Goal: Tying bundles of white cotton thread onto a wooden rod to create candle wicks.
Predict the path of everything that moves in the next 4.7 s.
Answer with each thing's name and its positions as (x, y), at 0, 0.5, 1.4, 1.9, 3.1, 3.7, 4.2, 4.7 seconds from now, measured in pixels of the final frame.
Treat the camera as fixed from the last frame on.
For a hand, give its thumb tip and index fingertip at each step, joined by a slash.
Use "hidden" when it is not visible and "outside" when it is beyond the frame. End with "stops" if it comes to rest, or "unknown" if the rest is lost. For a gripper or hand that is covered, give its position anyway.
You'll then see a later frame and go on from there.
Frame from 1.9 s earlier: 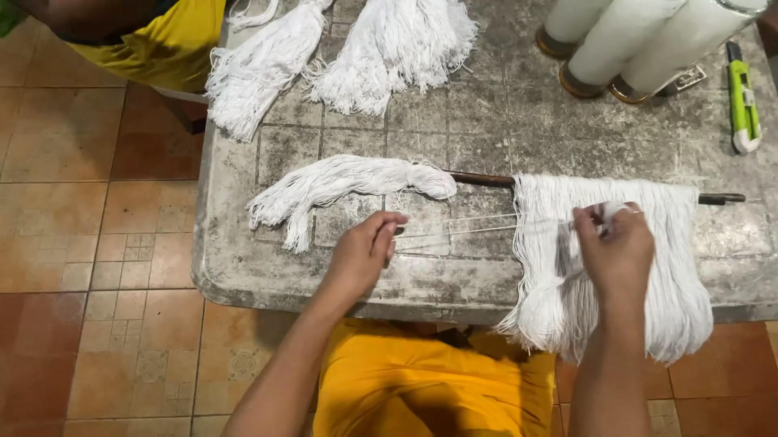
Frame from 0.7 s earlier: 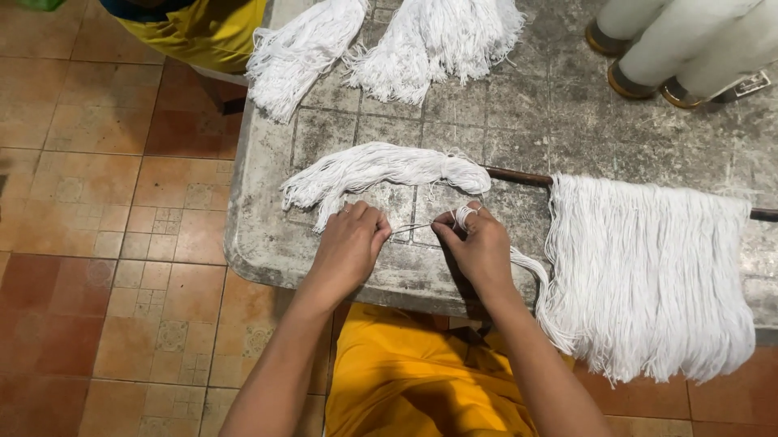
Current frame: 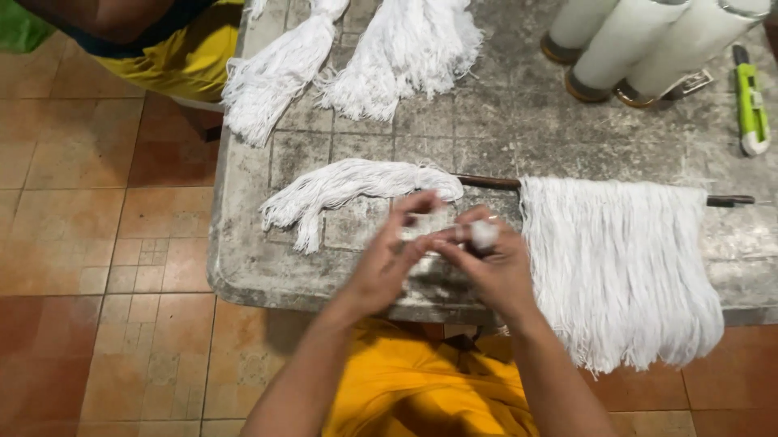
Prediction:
thin bunch of white thread loops: (483, 234) (619, 220) (524, 236) (524, 235) (680, 243) (518, 242) (651, 228) (494, 237)
left hand: (434, 241)/(439, 197) (392, 226)/(400, 230) (498, 228)/(495, 225) (489, 227)/(490, 221) (415, 192)/(409, 185) (486, 243)/(486, 241) (432, 238)/(446, 251) (450, 245)/(446, 241)
right hand: (430, 253)/(437, 244) (583, 206)/(598, 216) (471, 245)/(486, 248) (469, 245)/(481, 246) (664, 221)/(669, 222) (475, 262)/(476, 247) (595, 201)/(608, 217) (453, 259)/(464, 241)

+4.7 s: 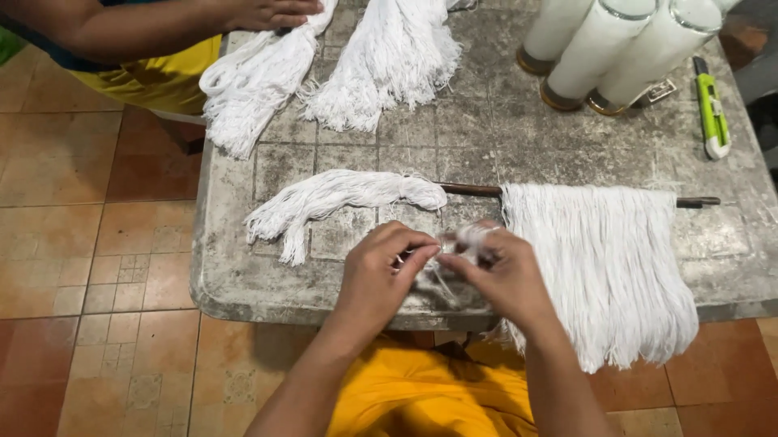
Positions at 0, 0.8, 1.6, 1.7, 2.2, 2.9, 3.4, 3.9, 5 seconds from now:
thin bunch of white thread loops: (474, 243) (458, 222) (509, 233) (510, 230) (483, 227) (495, 243) (490, 251) (481, 254) (475, 249)
left hand: (432, 252)/(428, 248) (437, 264)/(435, 279) (461, 295)/(472, 241) (444, 293)/(466, 248) (461, 288)/(469, 290) (454, 269)/(455, 255) (460, 243)/(456, 243) (458, 249)/(459, 246) (443, 252)/(439, 251)
right hand: (436, 266)/(446, 248) (426, 233)/(461, 258) (466, 238)/(474, 228) (467, 233)/(474, 223) (447, 242)/(450, 233) (465, 257)/(468, 251) (462, 253)/(467, 249) (473, 246)/(470, 258) (446, 254)/(450, 253)

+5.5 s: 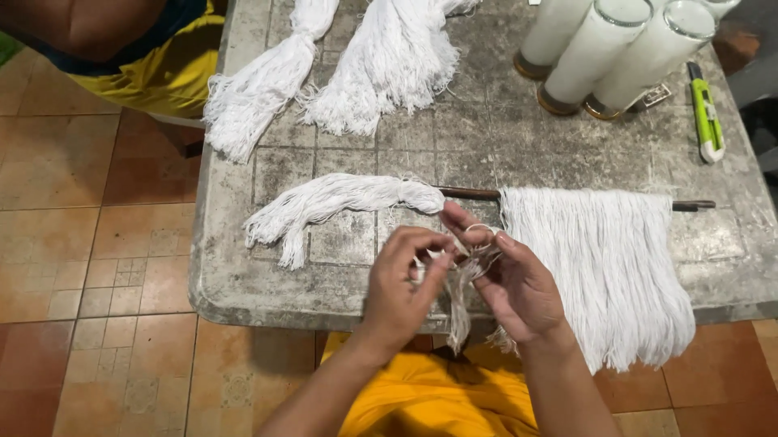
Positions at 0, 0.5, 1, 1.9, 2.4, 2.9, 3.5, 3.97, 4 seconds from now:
thin bunch of white thread loops: (466, 269) (470, 264) (451, 261) (473, 237) (429, 280) (428, 270) stops
left hand: (447, 255)/(448, 244) (479, 274)/(446, 235) (441, 261)/(438, 293) (490, 250)/(476, 246) (451, 223)/(445, 226) (426, 198)/(422, 200) (419, 194)/(414, 190) (419, 191)/(416, 183) (420, 191)/(416, 183)
right hand: (505, 233)/(470, 238) (505, 229)/(486, 222) (510, 250)/(504, 252) (513, 234)/(480, 237) (514, 207)/(516, 188) (539, 203)/(550, 187) (537, 208)/(545, 193) stops

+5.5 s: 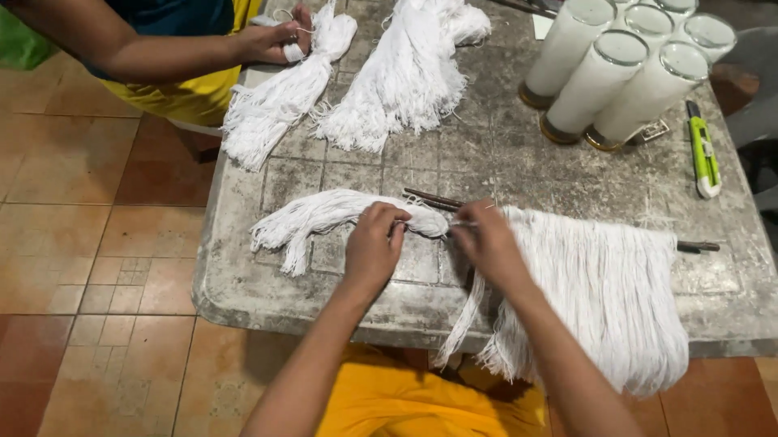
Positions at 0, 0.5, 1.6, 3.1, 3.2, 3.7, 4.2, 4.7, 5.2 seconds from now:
thick curved bundle of white thread: (339, 209) (334, 209) (333, 208) (322, 190) stops
single white cotton thread: hidden hidden (425, 235) (423, 343) (420, 361) (467, 256) (400, 278) (431, 275) (436, 280)
left hand: (401, 229)/(408, 222) (411, 242)/(420, 231) (416, 238)/(421, 230) (382, 219)/(390, 195) (404, 227)/(417, 206) (379, 261)/(398, 253) (381, 256)/(387, 247) (429, 266)/(430, 273) (440, 281)/(439, 285)
right hand: (452, 235)/(456, 221) (456, 224)/(462, 214) (433, 243)/(438, 237) (545, 393)/(542, 423) (493, 344)/(488, 343) (562, 251)/(562, 240) (415, 276)/(416, 274) (423, 291)/(425, 284) (438, 271)/(437, 268)

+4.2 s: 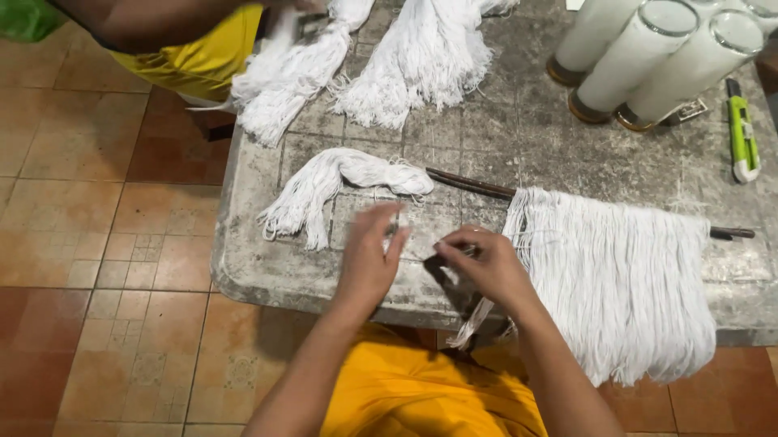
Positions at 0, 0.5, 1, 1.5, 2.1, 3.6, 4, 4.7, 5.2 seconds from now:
single white cotton thread: (422, 256) (453, 254) (459, 259) (465, 258) (458, 247) (454, 243) (454, 242) (472, 238) (458, 236)
left hand: (403, 234)/(409, 225) (451, 245)/(452, 252) (463, 260)/(462, 264) (464, 263)/(464, 276) (460, 254)/(465, 268) (441, 227)/(451, 223) (443, 227)/(449, 222) (399, 222)/(408, 230) (447, 240)/(446, 240)
right hand: (437, 255)/(438, 253) (445, 271)/(446, 264) (462, 250)/(460, 247) (470, 235)/(468, 240) (470, 244)/(464, 242) (460, 248)/(457, 252) (462, 249)/(458, 251) (568, 223)/(566, 225) (463, 238)/(466, 231)

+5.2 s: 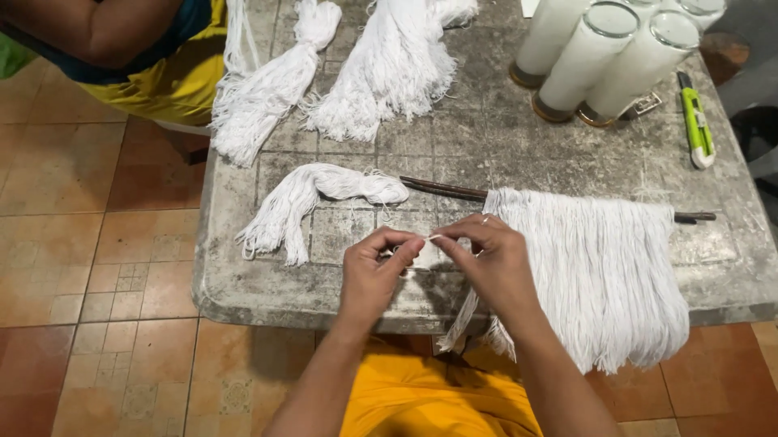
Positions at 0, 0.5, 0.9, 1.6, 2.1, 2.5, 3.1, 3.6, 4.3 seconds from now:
single white cotton thread: (430, 239) (443, 257) (453, 249) (469, 248) (473, 243) (470, 252) (457, 253) (452, 249) (456, 247)
left hand: (420, 244)/(419, 244) (451, 255)/(445, 254) (456, 255)/(456, 247) (463, 247)/(464, 245) (467, 251)/(469, 244) (463, 251)/(462, 252) (445, 237)/(447, 242) (451, 245)/(448, 249) (457, 246)/(455, 244)
right hand: (435, 241)/(437, 233) (451, 273)/(458, 259) (464, 250)/(468, 241) (477, 244)/(472, 251) (480, 236)/(466, 251) (480, 236)/(473, 258) (467, 249)/(464, 251) (458, 252)/(455, 251) (473, 234)/(458, 236)

